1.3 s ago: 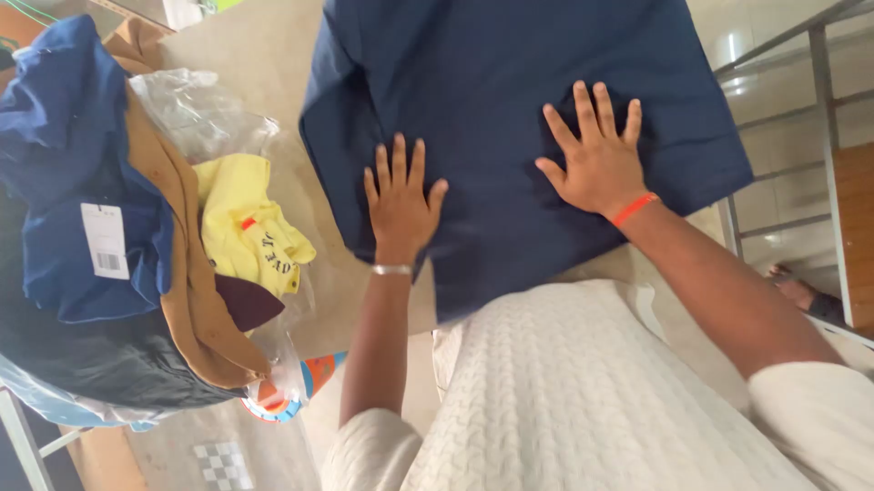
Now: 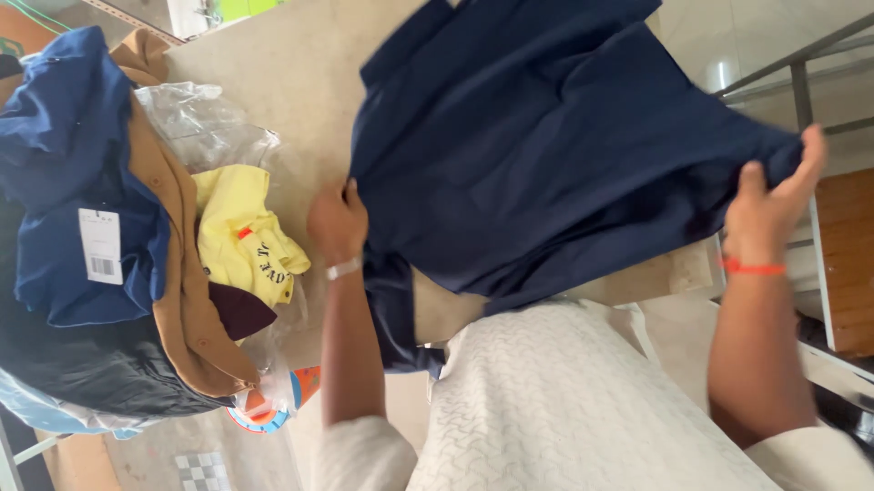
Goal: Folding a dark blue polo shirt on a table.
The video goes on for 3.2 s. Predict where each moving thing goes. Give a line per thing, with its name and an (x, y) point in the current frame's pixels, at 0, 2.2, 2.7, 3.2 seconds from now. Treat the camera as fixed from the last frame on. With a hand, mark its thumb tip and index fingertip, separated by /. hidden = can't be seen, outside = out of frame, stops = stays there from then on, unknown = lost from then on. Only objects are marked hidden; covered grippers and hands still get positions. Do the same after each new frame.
dark navy shirt: (546, 157) (506, 169) (521, 172) (529, 152)
left hand: (352, 182)/(347, 183) (307, 134)/(271, 95) (414, 91)/(404, 79) outside
right hand: (749, 172)/(806, 131) (572, 66)/outside (574, 164)/(601, 117) (575, 168)/(604, 122)

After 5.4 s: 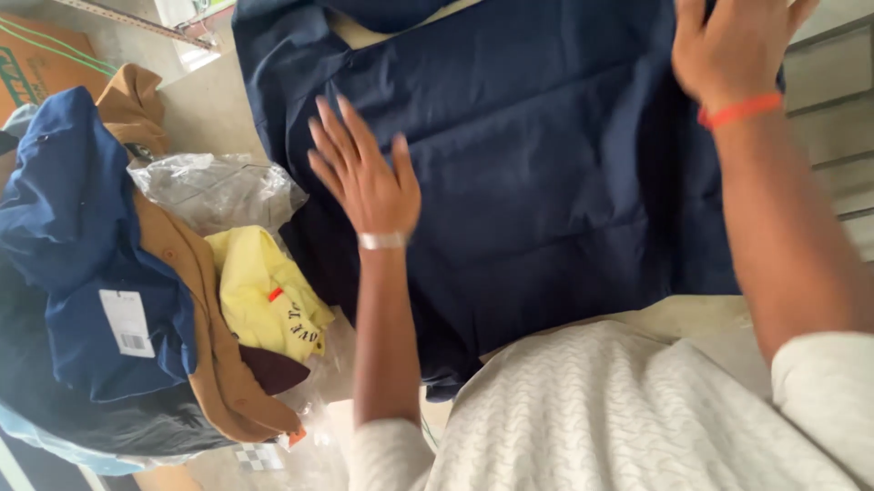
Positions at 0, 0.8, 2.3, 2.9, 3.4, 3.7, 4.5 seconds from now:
dark navy shirt: (505, 170) (522, 189) (539, 202) (540, 197) (528, 204) (531, 191) (537, 205)
left hand: (396, 133)/(335, 101) (422, 257)/(371, 228) (400, 409)/(399, 406) (463, 431)/(455, 416) (448, 431)/(441, 419) (476, 395)/(465, 388) (471, 402)/(448, 381)

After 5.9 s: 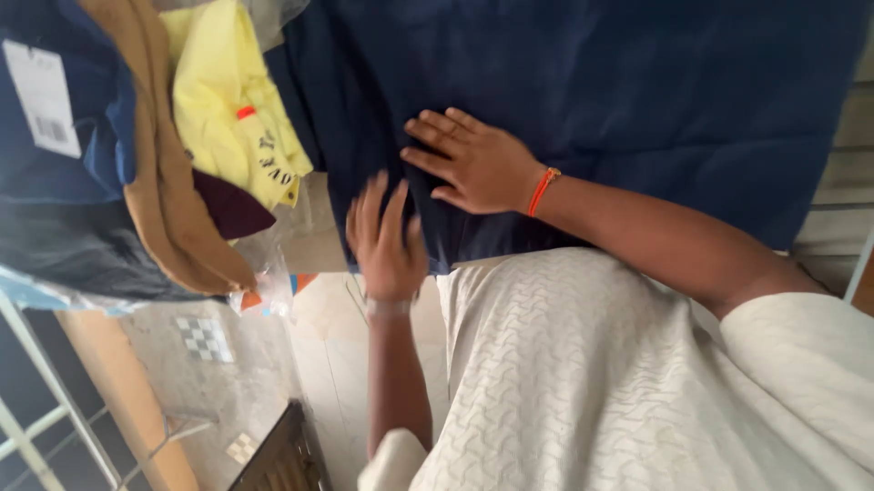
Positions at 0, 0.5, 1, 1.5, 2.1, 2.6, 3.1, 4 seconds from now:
dark navy shirt: (560, 89) (570, 60) (566, 52) (557, 60) (532, 79) (534, 64) (543, 57) (574, 68)
left hand: (412, 214)/(401, 184) (441, 111)/(401, 50) (447, 3)/outside (387, 58)/(333, 13) (387, 70)/(333, 14) outside outside (374, 289)/(374, 292)
right hand: (431, 198)/(398, 156) (680, 18)/outside outside outside (689, 42)/outside outside (837, 27)/outside (832, 219)/(862, 191)

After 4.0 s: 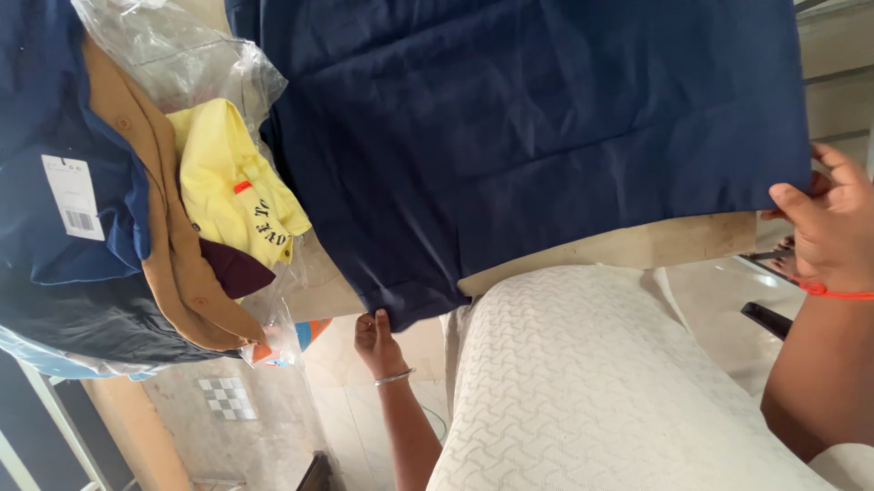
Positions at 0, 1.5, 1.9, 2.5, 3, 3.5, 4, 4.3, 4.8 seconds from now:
dark navy shirt: (526, 89) (538, 125) (527, 117) (521, 81) (539, 66) (537, 58) (525, 60) stops
left hand: (378, 312)/(379, 315) (351, 338)/(349, 326) (341, 313)/(343, 305) (315, 175)/(320, 169) (332, 144)/(334, 133) (561, 185)/(571, 140) (513, 181)/(486, 126) (509, 180)/(478, 128) (527, 185)/(506, 129)
right hand: (775, 185)/(795, 157) (809, 233)/(800, 230) (826, 222)/(804, 216) (822, 112)/(810, 114) (810, 93)/(809, 85) (565, 164)/(574, 119) (718, 94)/(755, 76) (789, 105)/(863, 76) (615, 157)/(643, 97)

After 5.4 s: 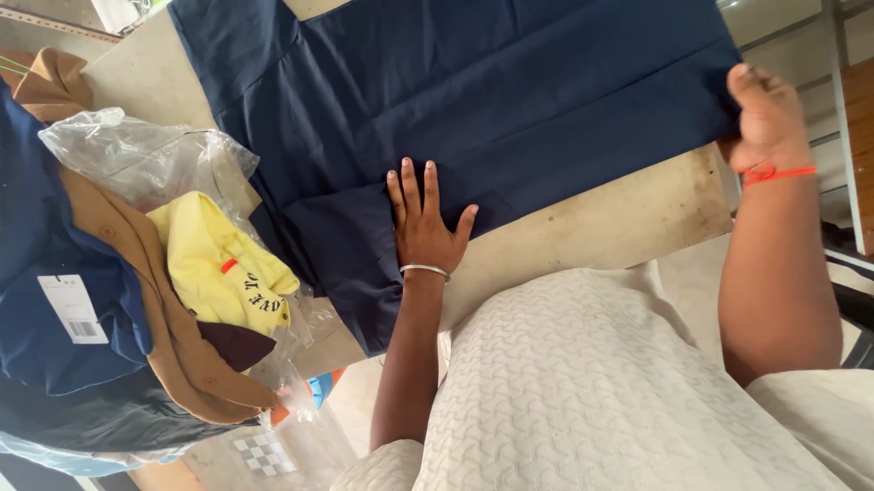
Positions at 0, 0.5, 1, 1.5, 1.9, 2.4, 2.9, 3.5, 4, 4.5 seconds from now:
dark navy shirt: (471, 102) (470, 101) (456, 97) (452, 105) (451, 109) (429, 120) (454, 117) (463, 104) (447, 109) (451, 107)
left hand: (475, 206)/(429, 164) (475, 206)/(429, 163) (408, 242)/(393, 213) (375, 305)/(340, 310) (360, 327)/(363, 325) (390, 317)/(391, 290) (390, 237)/(358, 213) (365, 213)/(366, 218) (474, 178)/(452, 140) (403, 211)/(358, 183)
right hand: (735, 67)/(726, 64) (778, 72)/(782, 53) (604, 116)/(653, 59) (596, 113)/(648, 55) (505, 257)/(492, 211) (542, 277)/(516, 275) (758, 237)/(747, 220) (738, 71)/(721, 57) (539, 163)/(533, 125) (636, 101)/(688, 35)

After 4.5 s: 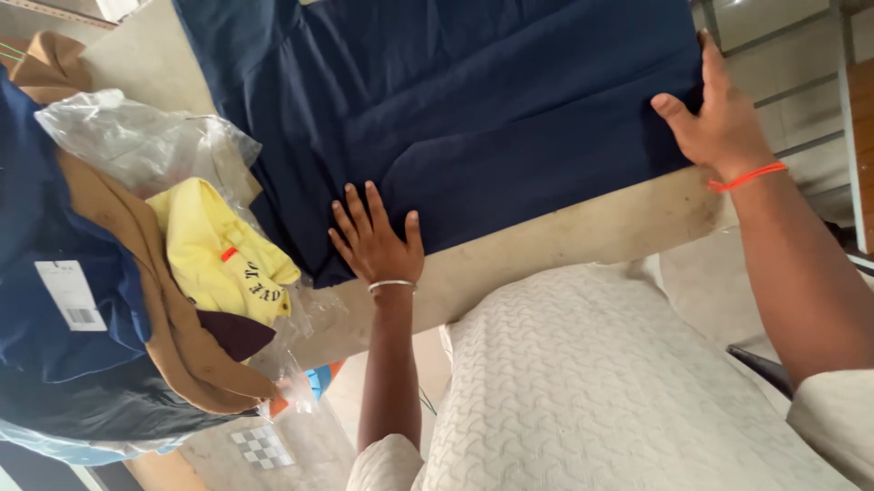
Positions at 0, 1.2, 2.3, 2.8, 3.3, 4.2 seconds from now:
dark navy shirt: (464, 102) (475, 79) (523, 99) (515, 87) (534, 73) (509, 57)
left hand: (414, 208)/(368, 180) (350, 145)/(309, 97) (407, 79)/(366, 17) (419, 74)/(364, 37) outside outside
right hand: (654, 97)/(708, 30) (619, 196)/(653, 146) (500, 241)/(484, 196) (455, 207)/(440, 159) (537, 249)/(523, 212) (426, 157)/(414, 107)

